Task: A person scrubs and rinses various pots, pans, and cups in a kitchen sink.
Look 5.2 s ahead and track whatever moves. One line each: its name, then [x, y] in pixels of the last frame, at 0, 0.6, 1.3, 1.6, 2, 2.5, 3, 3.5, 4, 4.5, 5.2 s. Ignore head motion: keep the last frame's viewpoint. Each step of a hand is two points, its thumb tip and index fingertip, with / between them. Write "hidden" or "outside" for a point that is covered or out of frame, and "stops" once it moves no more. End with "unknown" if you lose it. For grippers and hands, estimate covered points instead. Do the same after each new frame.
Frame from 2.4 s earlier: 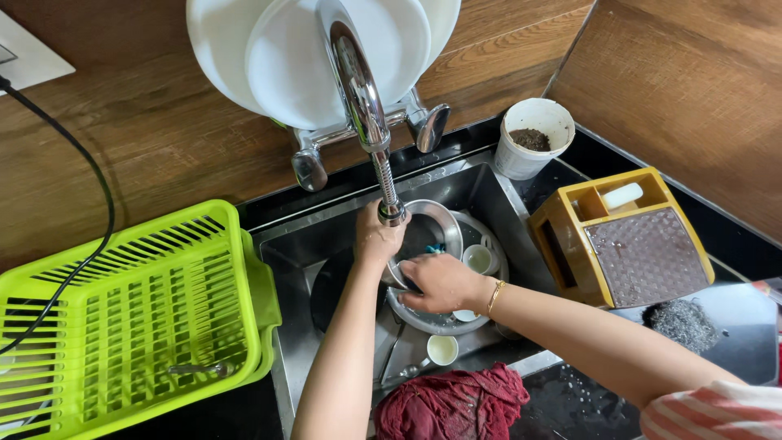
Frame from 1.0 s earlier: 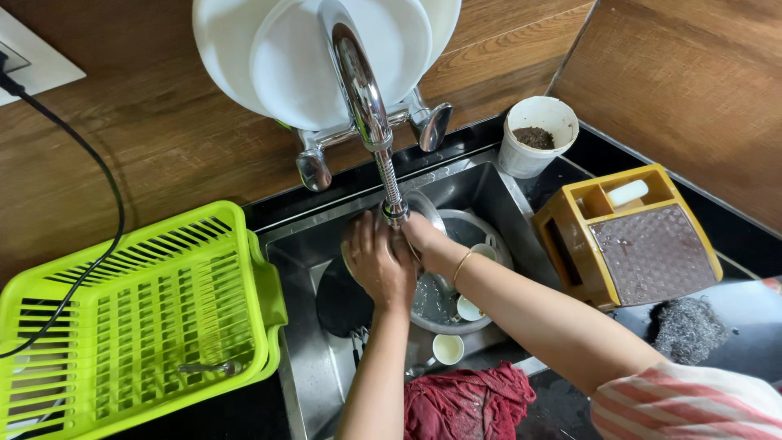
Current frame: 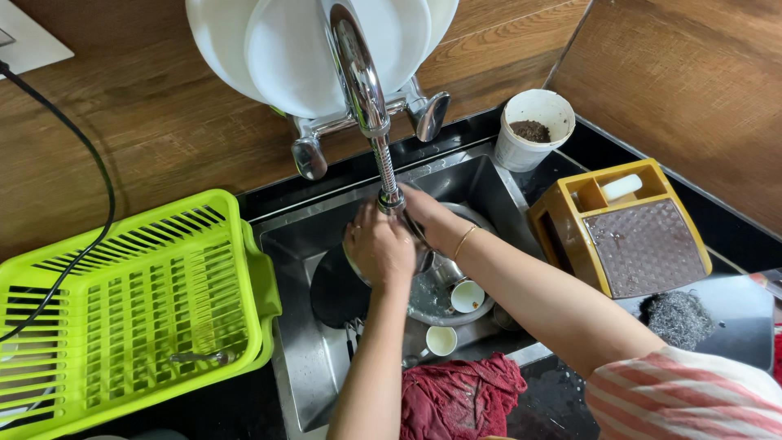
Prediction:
stainless steel pot: [389, 244] [403, 243] [413, 243] [419, 236] [425, 212] [385, 244] [377, 219] [414, 267] [404, 233] [392, 236] [410, 267]
blue and yellow scrub cloth: hidden hidden hidden hidden [467, 258] [431, 206] [395, 229] [397, 230] [456, 220] [436, 266] [417, 219]
left hand: [396, 219]/[387, 206] [420, 217]/[419, 210] [358, 261]/[357, 248] [385, 254]/[392, 244] [388, 214]/[391, 213] [372, 210]/[383, 214] [349, 214]/[360, 217] [375, 245]/[377, 263] [363, 242]/[374, 245] [393, 236]/[391, 238] [407, 245]/[398, 251]
right hand: [389, 192]/[387, 212] [423, 203]/[422, 220] [461, 232]/[440, 241] [457, 237]/[447, 245] [479, 236]/[472, 245] [381, 210]/[381, 204] [373, 259]/[363, 233] [390, 203]/[394, 208] [413, 235]/[405, 238] [435, 273]/[435, 260] [425, 228]/[417, 207]

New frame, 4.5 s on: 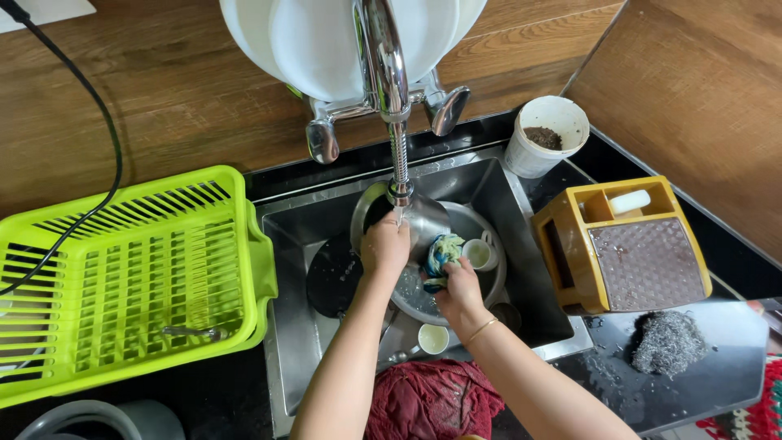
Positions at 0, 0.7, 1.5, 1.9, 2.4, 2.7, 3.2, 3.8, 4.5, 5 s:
stainless steel pot: [403, 222] [420, 255] [418, 234] [417, 228] [405, 230] [406, 228] [420, 228] [409, 230] [402, 223] [410, 224]
blue and yellow scrub cloth: [444, 257] [431, 207] [411, 266] [400, 255] [388, 244] [382, 238] hidden hidden hidden hidden
left hand: [404, 222]/[401, 224] [419, 231]/[409, 237] [392, 232]/[378, 227] [385, 232]/[384, 238] [372, 234]/[370, 237] [369, 235]/[366, 243] [385, 228]/[379, 242] [378, 227]/[371, 240] [369, 222]/[365, 228] [383, 218]/[376, 230]
right hand: [442, 263]/[443, 251] [438, 217]/[431, 195] [407, 266]/[412, 260] [405, 232]/[403, 218] [396, 235]/[397, 237] [404, 235]/[402, 230] [405, 248]/[409, 254] [392, 254]/[398, 261] [389, 240]/[388, 241] [385, 221]/[385, 221]

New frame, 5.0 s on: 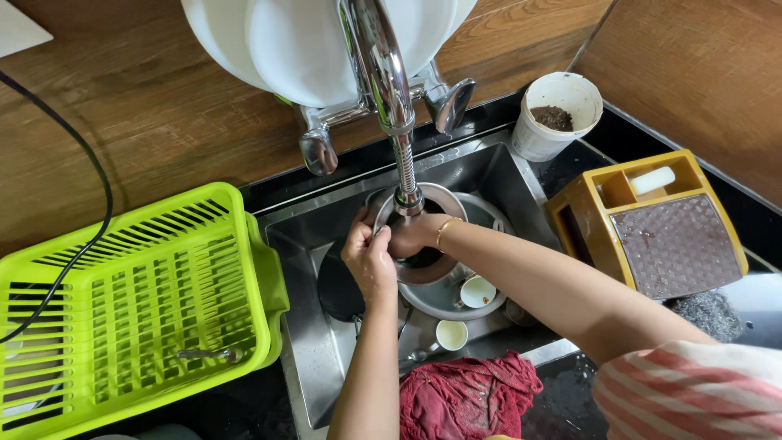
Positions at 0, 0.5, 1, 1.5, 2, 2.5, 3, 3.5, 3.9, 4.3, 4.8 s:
stainless steel pot: [418, 232] [425, 232] [428, 220] [438, 222] [384, 232] [399, 235] [410, 223] [426, 217] [443, 223] [420, 228] [431, 212]
blue and yellow scrub cloth: hidden hidden hidden [426, 244] hidden hidden hidden hidden hidden hidden [473, 271]
left hand: [388, 228]/[382, 242] [395, 230]/[390, 245] [405, 215]/[401, 220] [437, 188]/[430, 188] [401, 247]/[381, 217] [415, 242]/[404, 216] [412, 222]/[408, 205] [421, 216]/[415, 197] [431, 212]/[424, 194] [364, 249]/[366, 238] [403, 230]/[413, 223]
right hand: [390, 226]/[390, 226] [395, 226]/[395, 229] [397, 216]/[392, 215] [418, 266]/[429, 260] [383, 219]/[376, 228] [411, 183]/[398, 200] [405, 171]/[394, 194] [398, 198]/[394, 213] [454, 195]/[441, 205] [468, 209]/[446, 215] [472, 222]/[455, 236]

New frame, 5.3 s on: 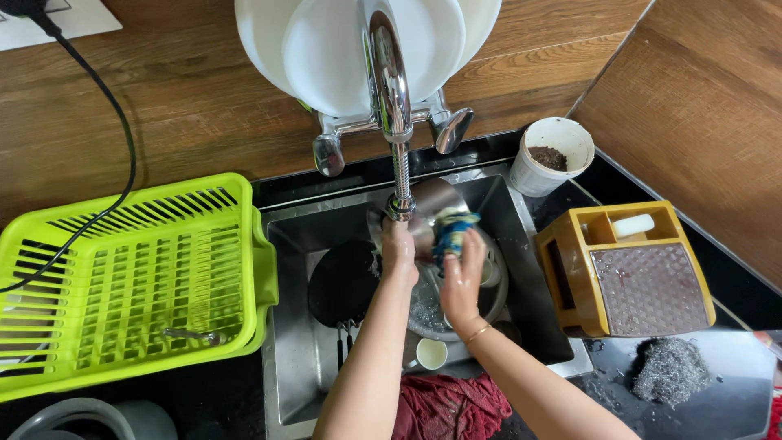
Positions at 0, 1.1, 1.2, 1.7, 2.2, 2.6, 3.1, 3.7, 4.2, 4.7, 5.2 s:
stainless steel pot: [422, 214] [383, 247] [393, 251] [400, 229] [401, 218] [392, 257] [388, 280] [270, 350] outside outside outside
blue and yellow scrub cloth: [451, 233] [377, 218] [387, 192] [440, 268] [443, 263] [462, 304] [475, 358] [402, 407] outside outside outside
left hand: [404, 208]/[404, 213] [355, 234]/[371, 241] [349, 244]/[361, 250] [355, 241]/[363, 237] [409, 222]/[402, 220] [348, 273]/[358, 277] [320, 349]/[352, 326] outside outside outside outside
right hand: [451, 258]/[460, 231] [397, 238]/[395, 223] [411, 218]/[410, 207] [442, 237]/[432, 242] [447, 241]/[430, 247] [467, 283]/[449, 284] [481, 338]/[470, 342] [403, 378]/[383, 378] [336, 417]/[321, 422] [325, 432]/[313, 435] outside

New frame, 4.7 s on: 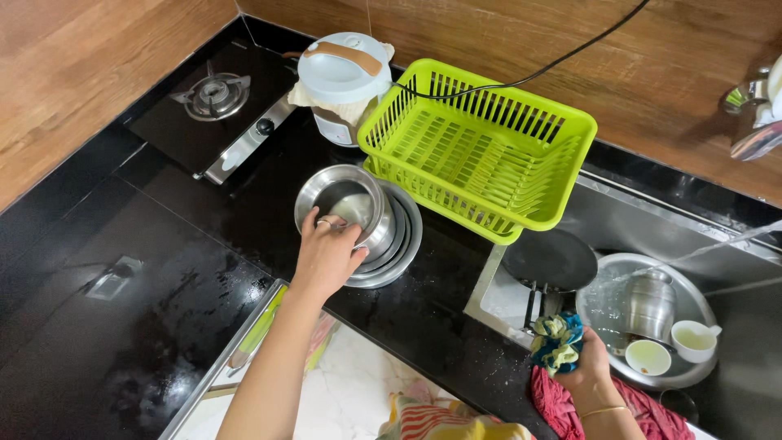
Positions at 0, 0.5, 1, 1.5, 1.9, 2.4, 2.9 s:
blue and yellow scrub cloth: [557, 342] [562, 349] [622, 369] [746, 430] [772, 431] outside outside
flat black pan with handle: [550, 259] [550, 259] [550, 259] [564, 256] [543, 258] [576, 254] [661, 262]
left hand: [367, 251]/[355, 241] [373, 262]/[359, 223] [509, 283]/[525, 277] [590, 296]/[597, 288] [563, 306]/[546, 307] [616, 313]/[606, 304] [681, 331]/[676, 323]
right hand: [573, 329]/[564, 324] [582, 338]/[574, 334] [637, 356]/[625, 351] [761, 411]/[752, 412] outside/[777, 415] outside outside

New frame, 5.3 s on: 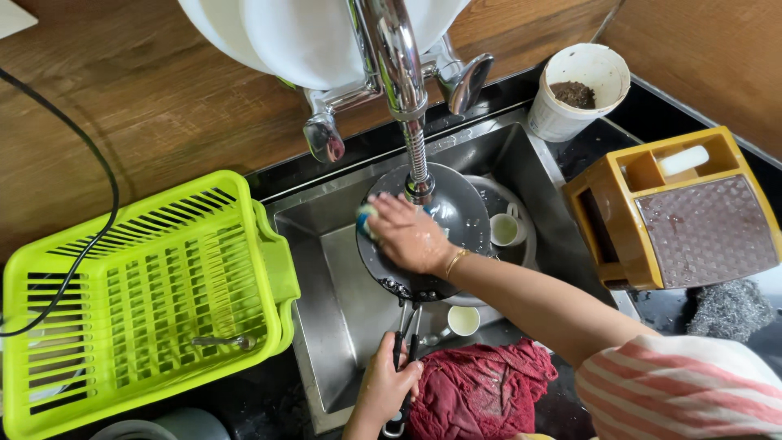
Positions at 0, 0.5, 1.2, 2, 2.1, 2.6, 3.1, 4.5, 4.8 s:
blue and yellow scrub cloth: [367, 221] [435, 203] [387, 269] [484, 221] [478, 212] [416, 222] [432, 170] [396, 198] [454, 193]
flat black pan with handle: [423, 232] [417, 245] [422, 230] [436, 247] [436, 244] [453, 250] [454, 260] [442, 242] [431, 235]
left hand: [418, 363]/[408, 360] [410, 380]/[402, 377] [411, 368]/[400, 364] [400, 368]/[390, 360] [403, 364]/[393, 354] [437, 393]/[448, 372] [436, 402]/[444, 379] [431, 388]/[441, 363] [419, 383]/[430, 358]
right hand: [383, 239]/[367, 212] [445, 225]/[433, 198] [407, 283]/[386, 267] [466, 209]/[475, 211] [464, 200]/[475, 198] [416, 241]/[417, 227] [435, 186]/[429, 172] [410, 212]/[398, 197] [460, 204]/[454, 192]

